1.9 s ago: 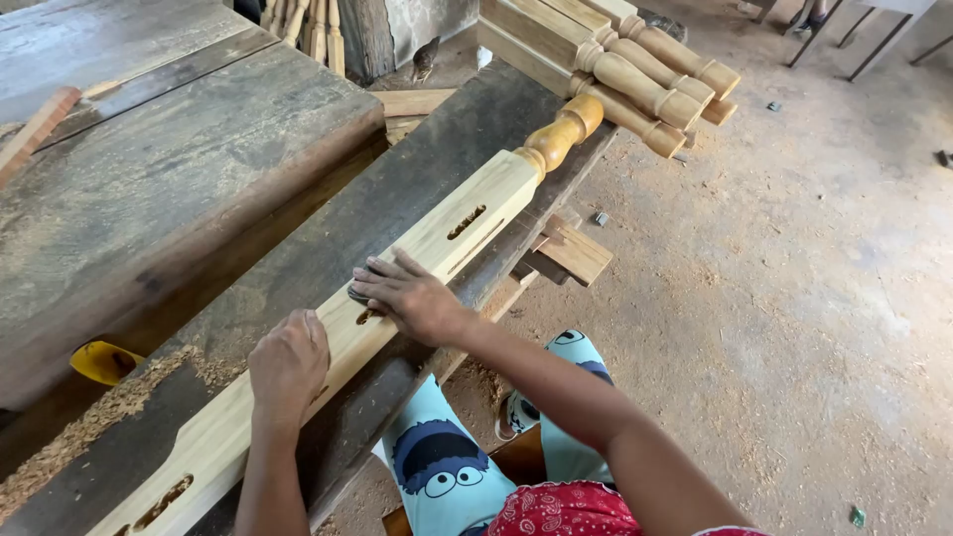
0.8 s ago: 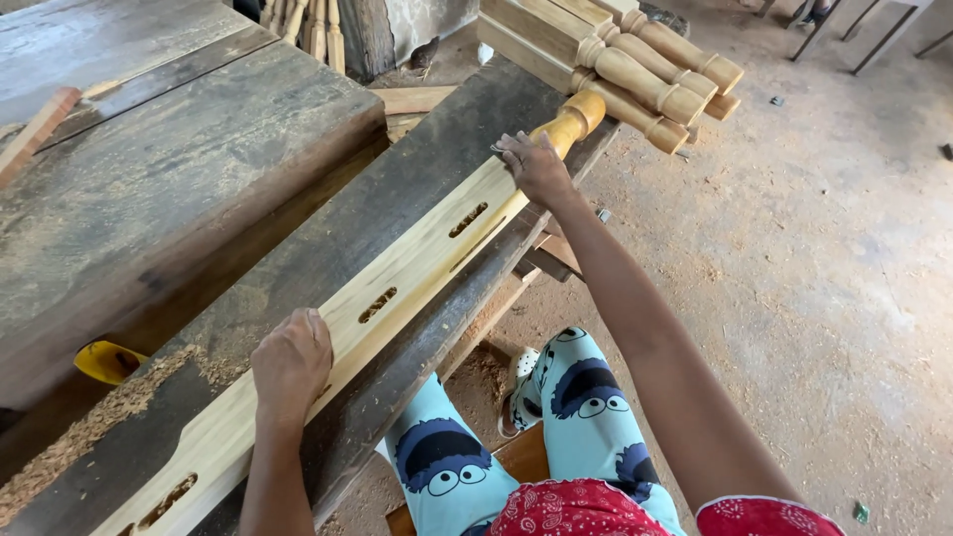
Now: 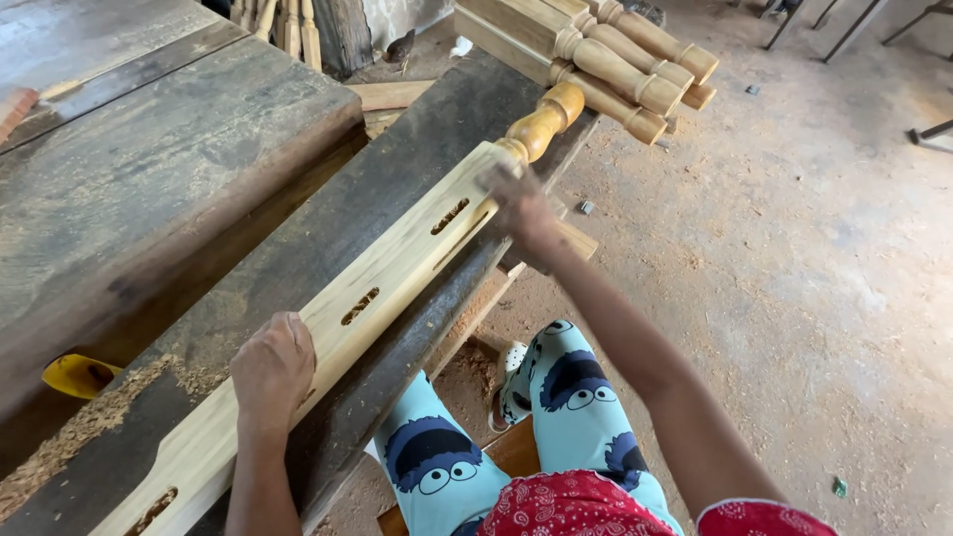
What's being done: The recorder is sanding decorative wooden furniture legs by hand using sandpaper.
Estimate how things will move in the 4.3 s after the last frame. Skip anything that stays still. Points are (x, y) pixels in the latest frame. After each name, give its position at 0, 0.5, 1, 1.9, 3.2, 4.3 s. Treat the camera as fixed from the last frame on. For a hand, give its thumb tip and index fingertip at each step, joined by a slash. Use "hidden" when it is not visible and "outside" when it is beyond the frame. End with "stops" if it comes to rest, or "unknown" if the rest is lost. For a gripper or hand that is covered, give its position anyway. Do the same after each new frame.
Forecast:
gray sandpaper block: (493, 179) (423, 255) (418, 251) (339, 324) (480, 153) (393, 281)
right hand: (501, 189)/(473, 175) (446, 259)/(402, 254) (434, 257)/(394, 254) (367, 318)/(328, 313) (475, 157)/(472, 141) (382, 316)/(372, 289)

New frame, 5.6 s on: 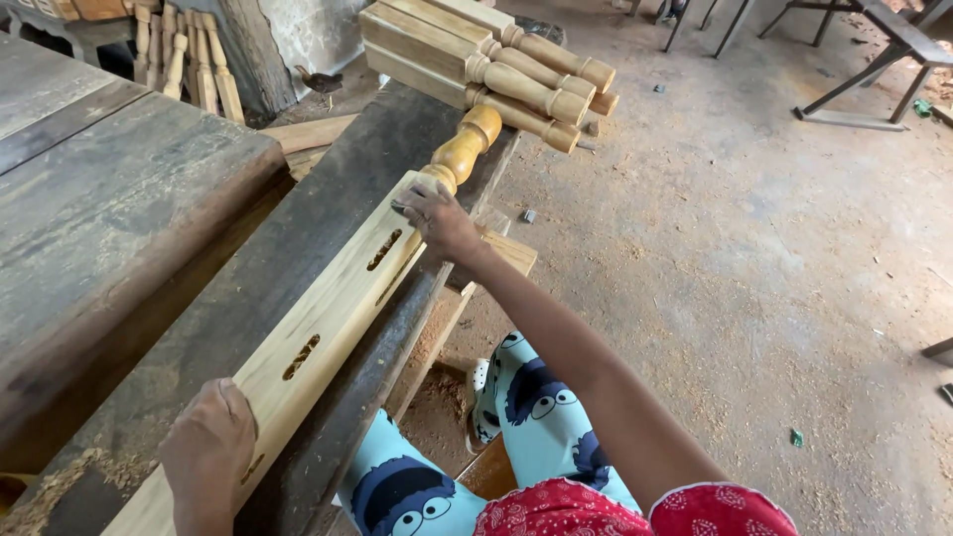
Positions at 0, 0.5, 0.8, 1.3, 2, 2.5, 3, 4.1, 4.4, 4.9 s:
long pale wooden furniture leg with slots and a turned end: (304, 360) (297, 366) (292, 360) (276, 352) (245, 384) (254, 379) (274, 375) stops
gray sandpaper block: (405, 205) (395, 198) (370, 188) (315, 199) (234, 363) (241, 378) (251, 306) (317, 248) (208, 461) (334, 240)
left hand: (224, 387)/(223, 396) (258, 385)/(221, 386) (298, 395)/(225, 354) (274, 364)/(210, 353) outside (131, 525)/outside (74, 441)/(109, 435) (68, 453)/(77, 470) stops
right hand: (403, 215)/(396, 194) (393, 211)/(385, 192) (371, 201)/(361, 183) (315, 212)/(306, 201) (239, 384)/(216, 369) (248, 405)/(218, 399) (263, 323)/(235, 312) (311, 263)/(303, 254) (218, 475)/(184, 456) (325, 251)/(313, 244)

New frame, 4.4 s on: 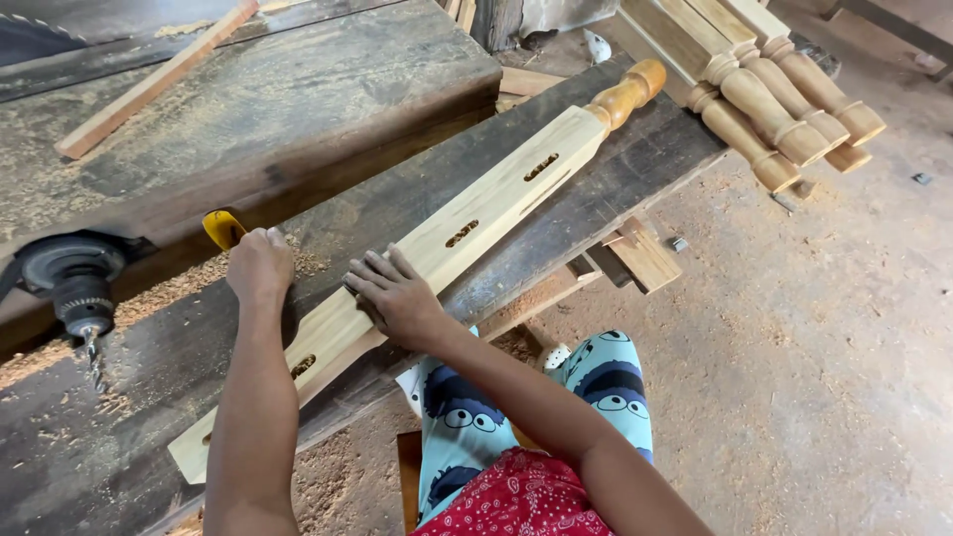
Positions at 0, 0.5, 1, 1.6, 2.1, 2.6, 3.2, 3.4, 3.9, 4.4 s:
gray sandpaper block: (362, 286) (522, 164) (412, 271) (379, 299) (531, 170) (350, 300) (400, 227) (337, 296) (503, 160) (389, 249)
right hand: (363, 300)/(350, 273) (511, 170)/(503, 160) (417, 284)/(391, 275) (391, 313)/(360, 302) (528, 177)/(519, 166) (359, 324)/(334, 303) (393, 252)/(378, 241) (332, 317)/(320, 290) (491, 165)/(490, 156) (390, 270)/(369, 260)

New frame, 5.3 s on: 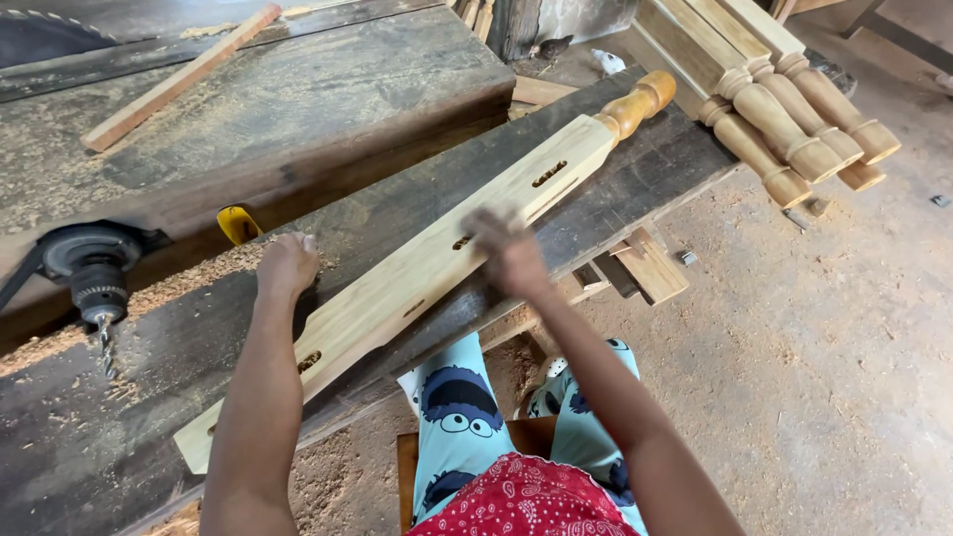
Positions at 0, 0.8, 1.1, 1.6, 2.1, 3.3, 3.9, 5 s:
gray sandpaper block: (481, 225) (465, 246) (550, 184) (398, 281) (464, 221) (394, 271) (419, 268) (443, 200)
left hand: (310, 236)/(309, 256) (314, 236)/(308, 254) (314, 240)/(309, 260) (313, 238)/(312, 255) (319, 242)/(313, 252) (314, 235)/(311, 251) (321, 230)/(312, 244) (459, 221)/(457, 218)
right hand: (483, 232)/(458, 227) (472, 256)/(444, 253) (541, 192)/(536, 184) (401, 305)/(379, 290) (452, 224)/(448, 232) (390, 296)/(373, 277) (417, 289)/(402, 265) (482, 195)/(456, 196)

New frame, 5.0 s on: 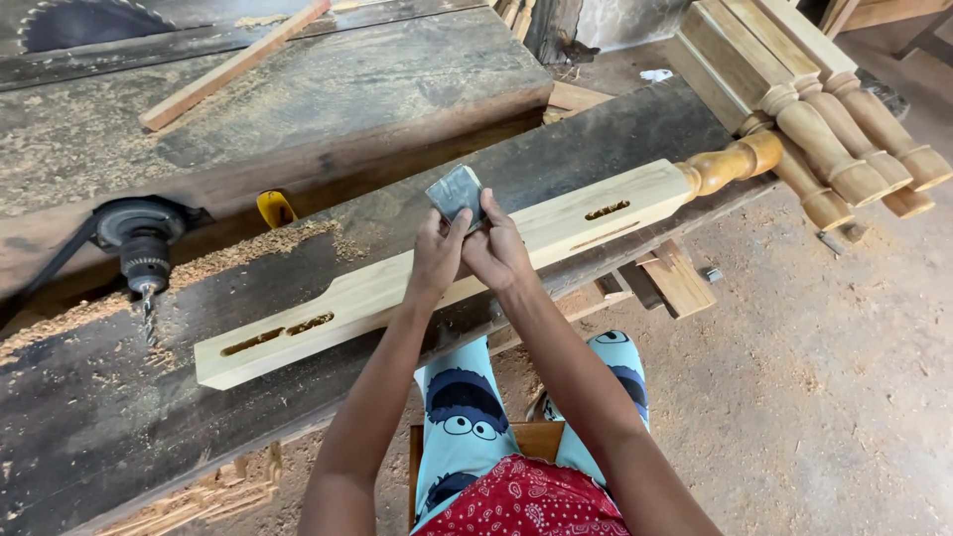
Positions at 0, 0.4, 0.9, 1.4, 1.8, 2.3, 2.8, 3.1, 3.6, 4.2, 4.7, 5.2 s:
long pale wooden furniture leg with slots and a turned end: (491, 258) (491, 258) (491, 258) (491, 258) (491, 258) (491, 258) (529, 266) (498, 284) (502, 275) stops
gray sandpaper block: (456, 195) (532, 153) (523, 137) (496, 163) (466, 181) (387, 297) (408, 276) (493, 258) (216, 377) (401, 283) (357, 299) (356, 305)
left hand: (469, 216)/(468, 214) (376, 92)/(302, 67) (406, 120)/(382, 109) (511, 183)/(504, 175) (466, 191)/(480, 178) (390, 313)/(376, 273) (450, 285)/(435, 268) (519, 260)/(501, 245) (241, 361)/(217, 348) (405, 277)/(387, 263) (363, 303)/(339, 264) (365, 333)/(344, 309)
right hand: (494, 192)/(469, 192) (562, 143)/(539, 135) (540, 127)/(513, 131) (531, 155)/(507, 156) (495, 190)/(485, 179) (581, 199)/(590, 163) (648, 153)/(655, 160) (628, 152)/(638, 152) stops

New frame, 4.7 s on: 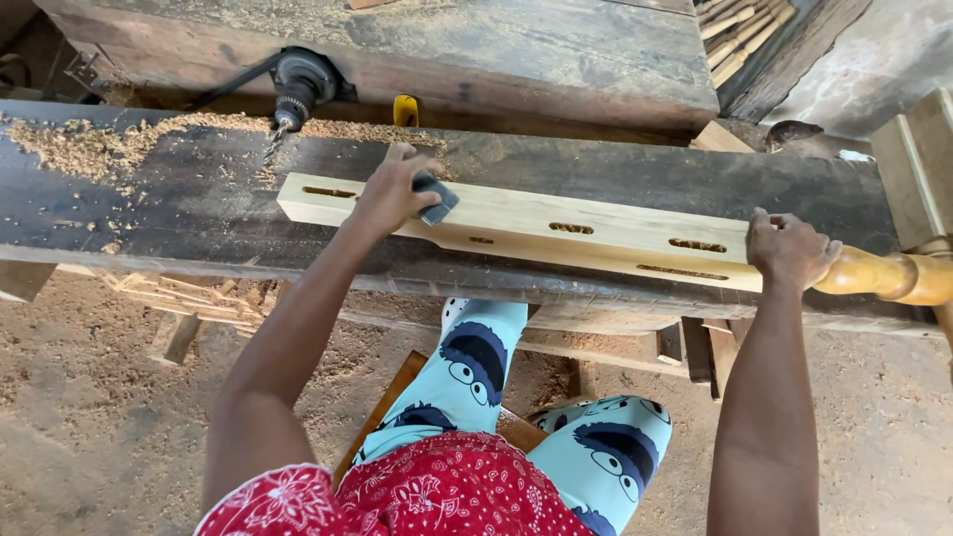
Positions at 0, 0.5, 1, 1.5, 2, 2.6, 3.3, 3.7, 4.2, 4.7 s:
gray sandpaper block: (433, 199) (431, 207) (435, 187) (488, 223) (333, 195) (525, 221) (503, 200) (426, 182) (466, 185) (371, 171)
left hand: (436, 206)/(436, 164) (424, 233)/(420, 205) (435, 184)/(437, 173) (495, 240)/(510, 219) (336, 205)/(346, 181) (540, 231)/(542, 210) (518, 211)/(524, 195) (440, 201)/(441, 176) (475, 196)/(477, 176) (399, 203)/(387, 167)

